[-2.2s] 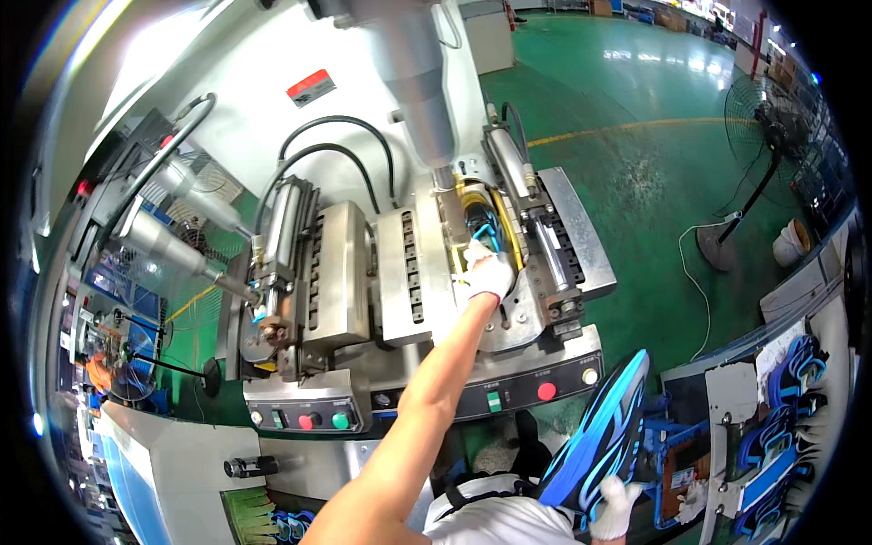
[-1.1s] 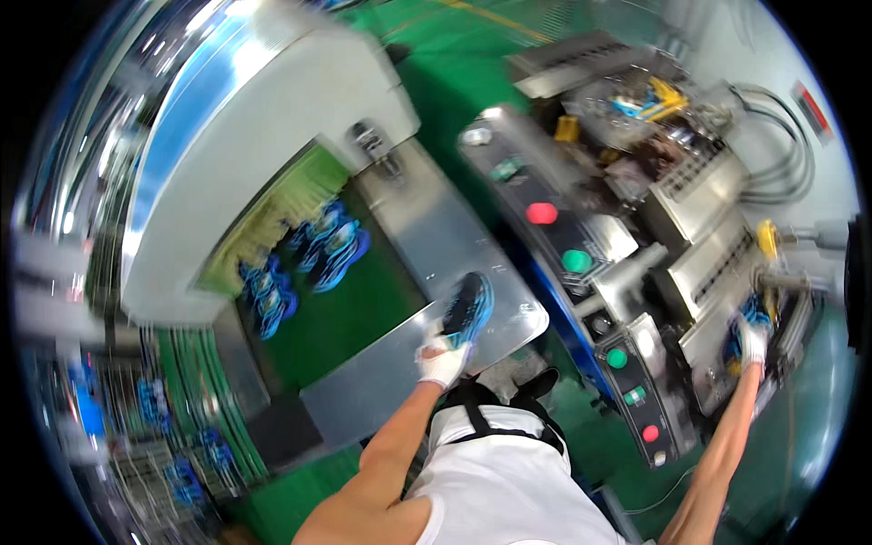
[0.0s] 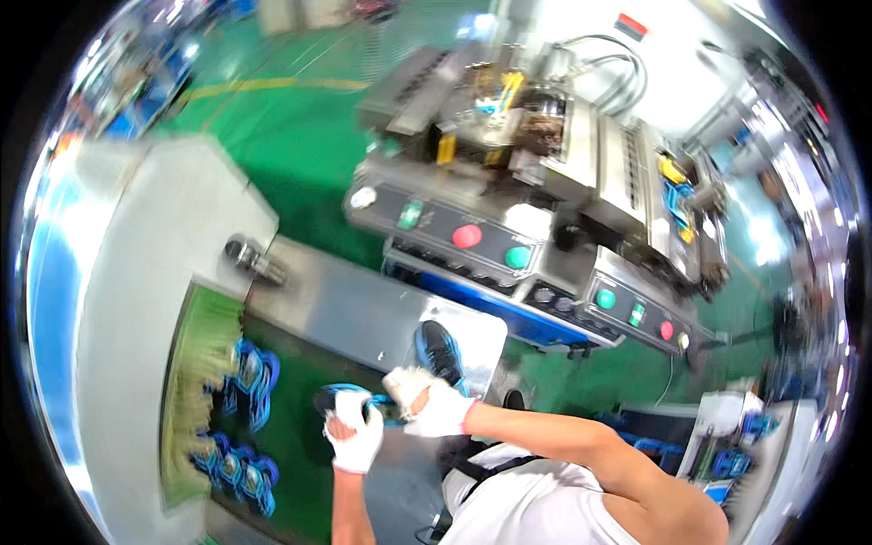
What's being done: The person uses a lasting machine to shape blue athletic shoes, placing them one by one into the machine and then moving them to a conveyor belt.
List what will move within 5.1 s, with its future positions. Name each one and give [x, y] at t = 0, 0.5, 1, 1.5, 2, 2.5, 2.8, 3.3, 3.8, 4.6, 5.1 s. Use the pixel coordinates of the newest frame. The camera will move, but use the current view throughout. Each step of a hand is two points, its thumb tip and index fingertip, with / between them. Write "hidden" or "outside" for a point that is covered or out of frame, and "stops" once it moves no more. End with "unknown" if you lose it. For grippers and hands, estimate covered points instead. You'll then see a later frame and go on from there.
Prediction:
black and blue athletic shoe: [493, 98] [493, 98] [493, 98] [493, 98] [493, 98] [493, 98] [493, 98] [476, 122] [481, 125] [401, 394] [406, 377]
black and blue athletic shoe: [361, 405] [614, 285] [655, 267] [608, 287] [578, 294] [602, 270] [613, 249] [622, 265] [562, 165] [484, 132] [484, 104]
left hand: [370, 408]/[366, 398] [473, 242]/[446, 196] [445, 367]/[410, 353] [451, 370]/[416, 356] [451, 369]/[417, 357] [461, 236]/[455, 209] [482, 152]/[481, 131] [473, 129]/[475, 106] [457, 159]/[444, 123] [430, 410]/[387, 413] [436, 403]/[403, 393]
right hand: [411, 423]/[396, 388] [604, 328]/[569, 312] [679, 310]/[639, 281] [625, 334]/[604, 302] [600, 327]/[592, 324] [611, 327]/[606, 324] [620, 314]/[604, 293] [631, 326]/[614, 307] [570, 198]/[564, 194] [482, 114]/[485, 112] [459, 372]/[465, 339]

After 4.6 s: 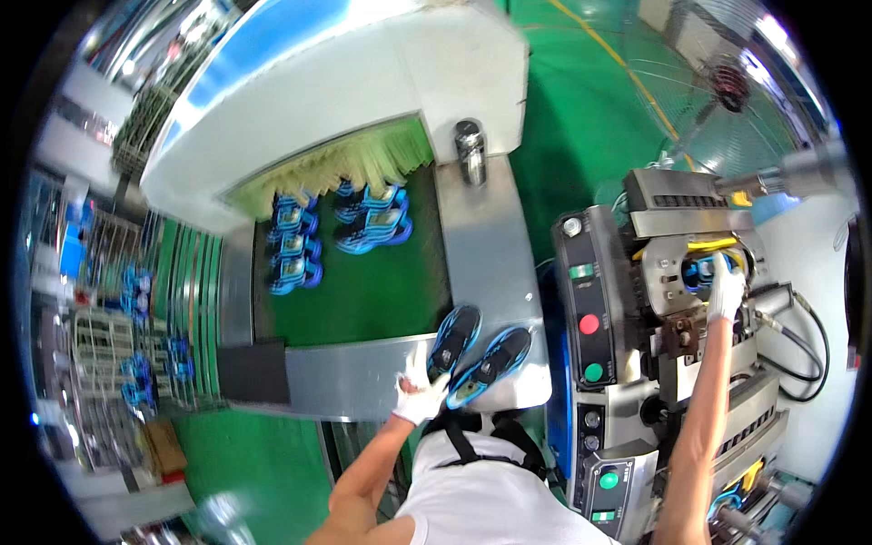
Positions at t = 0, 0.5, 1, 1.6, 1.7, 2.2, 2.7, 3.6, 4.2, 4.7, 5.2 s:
black and blue athletic shoe: [492, 365] [507, 360] [502, 413] outside outside outside outside outside hidden hidden hidden
black and blue athletic shoe: [731, 493] [731, 493] [731, 493] [731, 493] [731, 493] [731, 493] [731, 493] [731, 493] [708, 475] [593, 486] [489, 350]
black and blue athletic shoe: [451, 346] [468, 341] [476, 345] outside outside outside outside outside hidden hidden hidden
black and blue athletic shoe: [708, 274] [736, 264] stops
black and blue athletic shoe: [296, 277] hidden hidden hidden hidden hidden [292, 287] [588, 502] outside [710, 480] [725, 487]
left hand: [449, 377]/[428, 342] [458, 378]/[452, 346] [442, 338]/[463, 336] outside outside outside [291, 265]/[271, 265] [580, 523]/[625, 510] [711, 463]/[714, 443] [553, 466]/[576, 435] [488, 379]/[477, 353]
right hand: [722, 261]/[724, 261] [496, 384]/[528, 373] [478, 426]/[496, 419] outside outside outside [487, 537]/[501, 536] [558, 512]/[590, 498] outside [713, 471]/[711, 477] [708, 470]/[723, 476]

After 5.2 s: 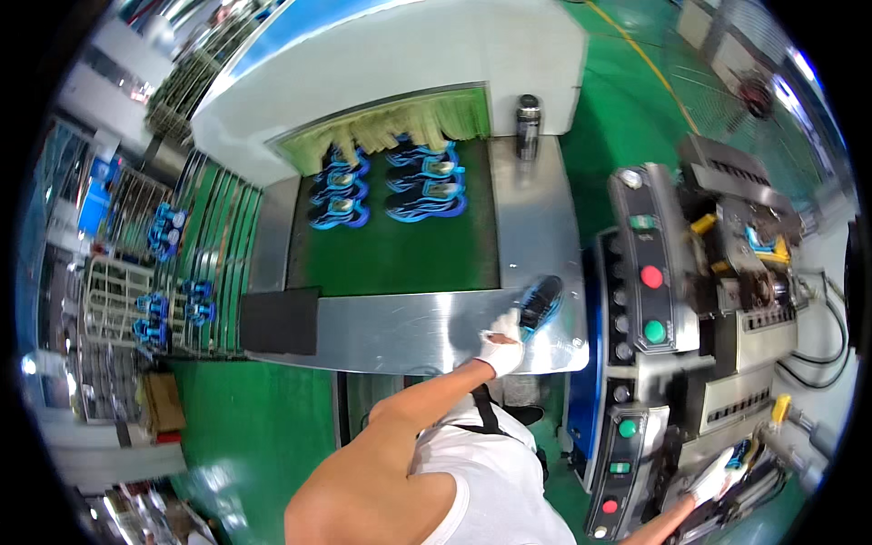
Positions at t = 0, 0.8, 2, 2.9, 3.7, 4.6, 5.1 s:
black and blue athletic shoe: [763, 245] [763, 245] [763, 245] [763, 245] [763, 245] [774, 243] [534, 248]
black and blue athletic shoe: [426, 203] [447, 208] [682, 445] [686, 424] [709, 410] [742, 379] [738, 261]
left hand: [531, 339]/[524, 312] [449, 225]/[444, 199] [609, 278]/[611, 246] [538, 325]/[550, 314] [733, 257]/[745, 245] [756, 245]/[768, 223] [521, 268]/[522, 240]
right hand: [730, 457]/[742, 467] [564, 401]/[598, 388] [640, 491]/[632, 498] [651, 469]/[638, 483] [668, 449]/[672, 443] [711, 417]/[712, 410] [736, 256]/[738, 263]

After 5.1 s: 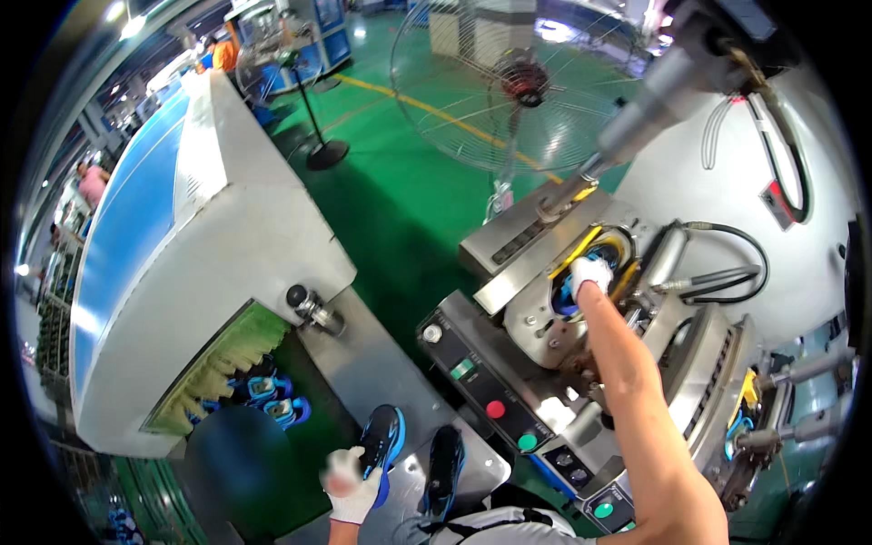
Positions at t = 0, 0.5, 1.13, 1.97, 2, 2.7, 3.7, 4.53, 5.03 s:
black and blue athletic shoe: [443, 473] [443, 473] [442, 452] outside outside hidden hidden hidden hidden
black and blue athletic shoe: [377, 450] [386, 478] [395, 460] outside outside hidden hidden hidden hidden
black and blue athletic shoe: [737, 433] [737, 433] [737, 433] [737, 433] [737, 433] [737, 433] [737, 433] [737, 433] [698, 431]
black and blue athletic shoe: [583, 277] [600, 270] stops
black and blue athletic shoe: [241, 474] [241, 474] hidden hidden hidden hidden [251, 490] outside outside
left hand: [380, 471]/[363, 451] [408, 502]/[370, 489] [407, 493]/[386, 473] outside outside outside [251, 484]/[247, 483] [665, 507]/[682, 483] [699, 412]/[692, 406]
right hand: [579, 266]/[584, 268] [582, 307]/[590, 290] [432, 481]/[450, 477] outside outside unknown

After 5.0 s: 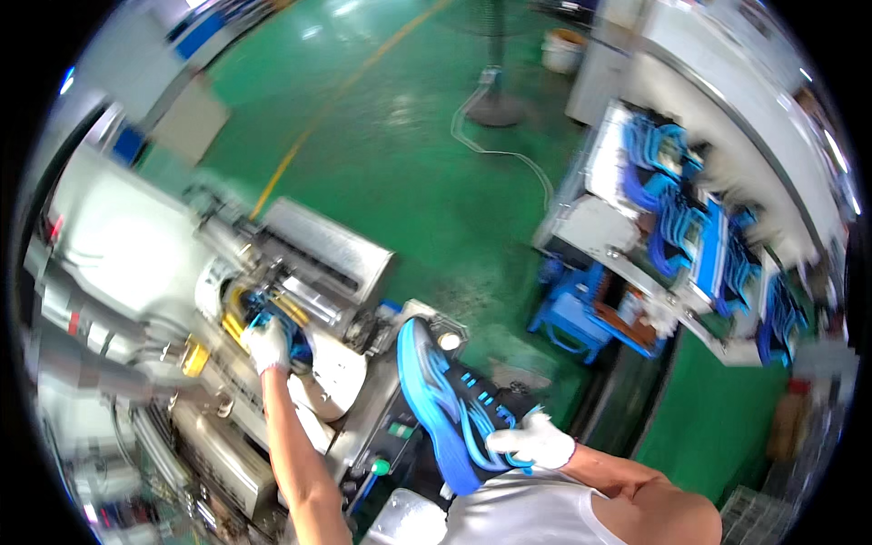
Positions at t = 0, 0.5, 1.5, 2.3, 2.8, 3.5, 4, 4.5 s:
black and blue athletic shoe: [272, 327] [276, 450] [420, 544] stops
black and blue athletic shoe: [461, 406] [316, 361] [233, 337] stops
black and blue athletic shoe: outside outside outside outside outside [323, 473] [317, 505] [315, 507]
left hand: [257, 326]/[259, 331] [296, 475]/[275, 465] [445, 536]/[422, 541] outside outside outside outside [242, 531]/[221, 525]
right hand: [490, 452]/[481, 423] [354, 359]/[355, 346] [384, 433]/[339, 433] outside outside [360, 451]/[356, 451] [351, 486]/[346, 490] [356, 507]/[347, 494]

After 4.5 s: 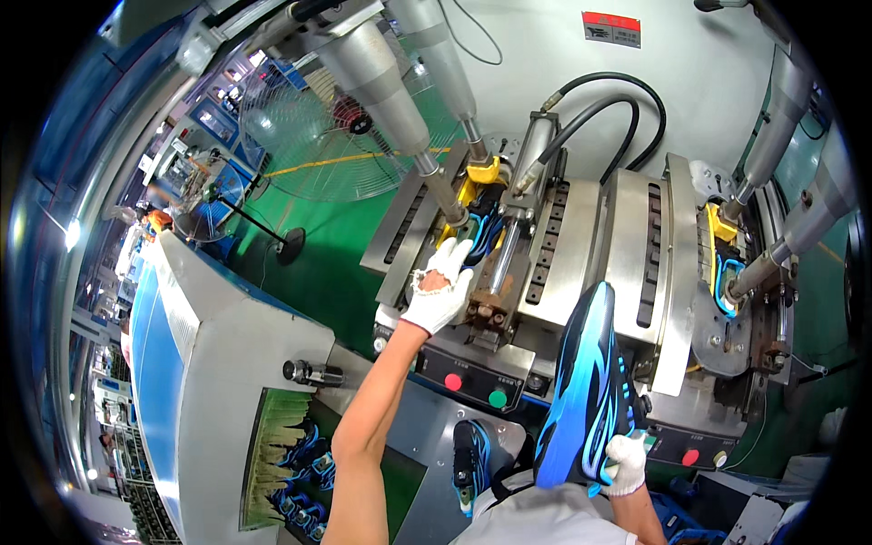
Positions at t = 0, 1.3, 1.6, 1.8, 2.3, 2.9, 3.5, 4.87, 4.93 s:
black and blue athletic shoe: [471, 463] [471, 463] [471, 463] [471, 463] [464, 453] [561, 534] hidden hidden hidden
black and blue athletic shoe: [480, 229] [398, 459] [423, 460] [429, 478] [438, 457] [531, 498] hidden hidden hidden
black and blue athletic shoe: [586, 391] [493, 230] [507, 216] [460, 233] stops
left hand: [467, 274]/[467, 245] [417, 477]/[399, 465] [450, 478]/[428, 466] [459, 490]/[429, 486] [459, 483]/[439, 471] [516, 524]/[497, 500] outside [336, 534]/[336, 536] [334, 535]/[334, 536]
right hand: [605, 437]/[603, 420] [487, 226]/[488, 225] [484, 216]/[486, 212] [470, 284]/[477, 249] [476, 466]/[494, 435] [559, 541]/[594, 527] unknown

